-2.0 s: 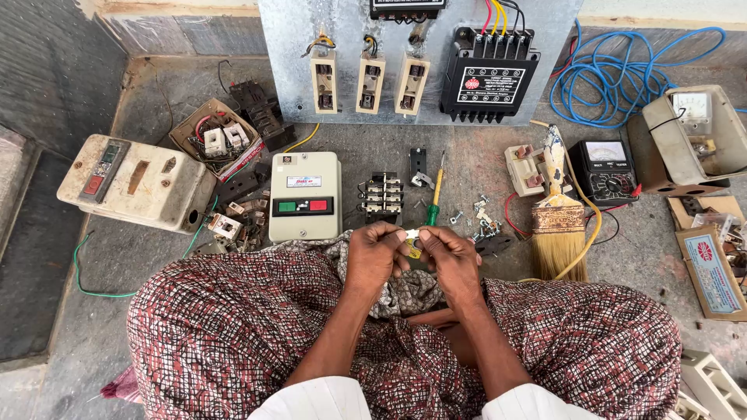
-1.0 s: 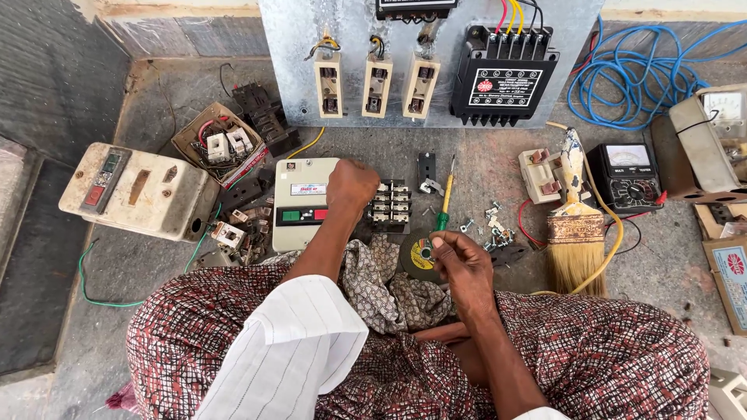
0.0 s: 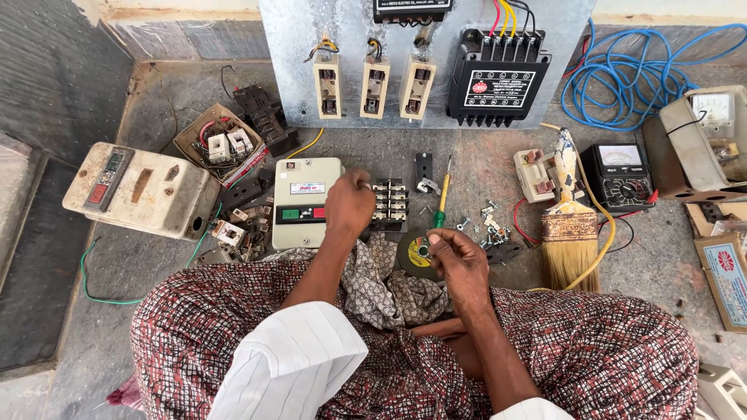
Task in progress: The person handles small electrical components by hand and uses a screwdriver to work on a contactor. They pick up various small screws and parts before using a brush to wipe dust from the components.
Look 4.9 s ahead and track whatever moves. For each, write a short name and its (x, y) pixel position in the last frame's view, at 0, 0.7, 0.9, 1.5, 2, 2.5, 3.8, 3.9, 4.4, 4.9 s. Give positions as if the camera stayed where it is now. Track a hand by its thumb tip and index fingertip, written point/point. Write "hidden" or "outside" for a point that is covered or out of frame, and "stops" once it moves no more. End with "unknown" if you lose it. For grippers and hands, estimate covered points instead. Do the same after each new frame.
small terminal screw with washer: hidden hidden hidden hidden hidden hidden (447, 206) (447, 206) (429, 189) (401, 183)
left hand: (361, 184)/(366, 177) (427, 271)/(433, 250) (422, 273)/(436, 243) (416, 248)/(435, 236) (435, 244)/(446, 212) (469, 253)/(451, 226) (439, 210)/(441, 202) (441, 210)/(440, 202) (377, 180)/(382, 165) (379, 190)/(385, 173)
right hand: (434, 241)/(429, 234) (442, 247)/(433, 234) (442, 250)/(434, 235) (503, 231)/(497, 220) (489, 205)/(489, 197) (461, 217)/(457, 203) (456, 207)/(449, 203) (456, 208)/(449, 205) (438, 188)/(434, 186) (409, 179)/(405, 180)

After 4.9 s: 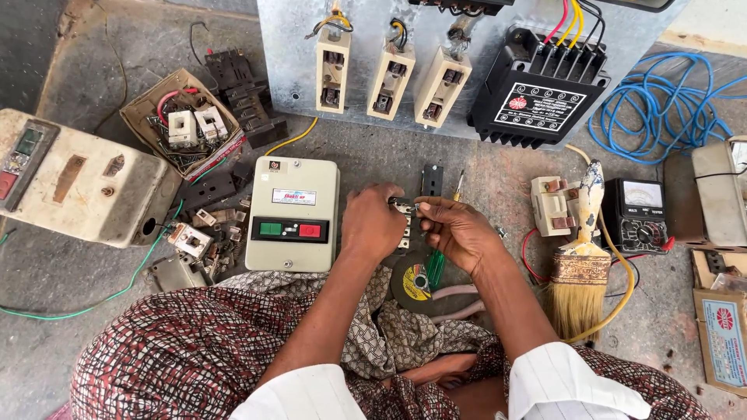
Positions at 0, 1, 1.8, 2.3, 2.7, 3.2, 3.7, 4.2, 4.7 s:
left hand: (390, 212)/(398, 192) (393, 212)/(399, 192) (398, 216)/(401, 206) (404, 224)/(401, 214) (402, 219)/(406, 212) (399, 223)/(401, 211) (405, 205)/(414, 206) (418, 208)/(418, 207) (417, 202)/(418, 205)
right hand: (426, 203)/(419, 201) (412, 206)/(415, 209) (411, 202)/(412, 205) (413, 202)/(412, 205) (413, 209)/(412, 204) (417, 204)/(416, 204) (434, 201)/(425, 196) (436, 200)/(431, 191) (435, 195)/(429, 201)

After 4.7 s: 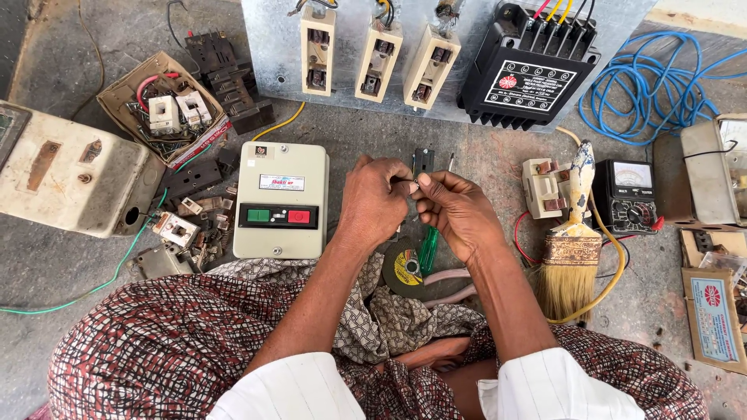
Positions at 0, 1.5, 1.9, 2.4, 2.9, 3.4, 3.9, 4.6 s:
small terminal screw with washer: (416, 182) (404, 191) (401, 191) (401, 193) (403, 192) hidden hidden hidden
left hand: (407, 184)/(408, 188) (389, 203)/(395, 195) (389, 202)/(391, 193) (390, 201)/(392, 188) (389, 202)/(394, 190) (413, 212)/(425, 194) (435, 249)/(441, 236) (443, 213)/(451, 230)
right hand: (425, 178)/(419, 183) (408, 188)/(407, 191) (404, 189)/(407, 196) (402, 189)/(407, 188) (408, 185)/(409, 188) (495, 187)/(492, 190) (499, 224)/(499, 206) (455, 231)/(455, 211)

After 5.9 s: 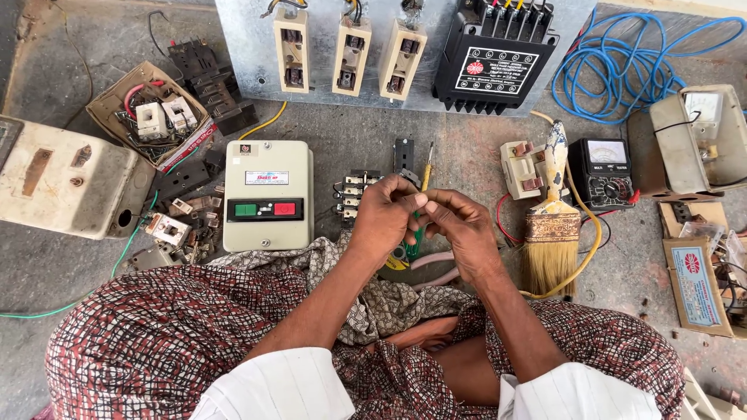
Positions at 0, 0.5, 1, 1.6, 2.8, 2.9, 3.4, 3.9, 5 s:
small terminal screw with washer: (420, 209) (421, 208) (421, 204) (400, 180) (385, 190) (383, 190) (383, 188) (383, 187) hidden
left hand: (425, 195)/(421, 199) (420, 198)/(422, 200) (417, 198)/(421, 196) (356, 173)/(367, 175) (367, 199)/(366, 197) (369, 199)/(366, 195) (372, 199)/(366, 199) (369, 199)/(372, 197) (369, 197)/(369, 170)
right hand: (430, 206)/(422, 197) (434, 206)/(425, 199) (433, 205)/(425, 200) (410, 182)/(414, 189) (393, 189)/(398, 198) (391, 190)/(397, 200) (386, 190)/(387, 200) (384, 190)/(385, 192) (384, 198)/(393, 189)

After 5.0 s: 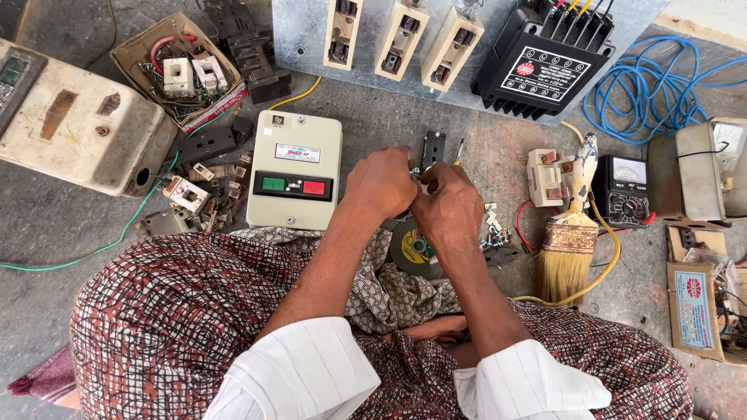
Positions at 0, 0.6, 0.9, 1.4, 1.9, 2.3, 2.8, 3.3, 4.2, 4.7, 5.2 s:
left hand: (405, 184)/(406, 157) (399, 180)/(401, 152) (398, 181)/(400, 159) (400, 178)/(393, 153) (396, 177)/(394, 154) (397, 177)/(394, 162) (399, 175)/(392, 153) (404, 174)/(392, 151) (404, 174)/(395, 155) stops
right hand: (419, 187)/(429, 179) (415, 188)/(423, 177) (415, 190)/(422, 178) (411, 183)/(423, 187) (411, 182)/(421, 182) (421, 173)/(423, 168) (410, 168)/(420, 175) (413, 171)/(417, 169) (415, 172)/(423, 171) stops

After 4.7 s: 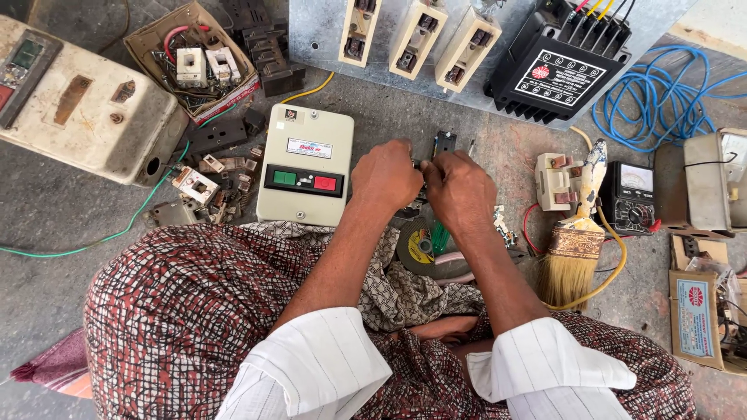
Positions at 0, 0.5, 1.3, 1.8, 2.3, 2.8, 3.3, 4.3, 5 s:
black contactor with metal terminals: (412, 203) (412, 204) (411, 203) (411, 203) (406, 207) (408, 206) (395, 181) stops
left hand: (415, 171)/(407, 157) (417, 171)/(408, 155) (412, 171)/(406, 158) (417, 178)/(405, 152) (408, 179)/(404, 157) (413, 178)/(405, 159) (457, 193)/(468, 171) (477, 206)/(482, 202) (477, 207)/(478, 204)
right hand: (425, 165)/(436, 173) (427, 169)/(434, 171) (427, 162)/(436, 167) (431, 181)/(434, 181) (422, 185)/(433, 178) (424, 182)/(435, 183) (480, 190)/(482, 185) (495, 209)/(489, 201) (491, 207)/(479, 206)

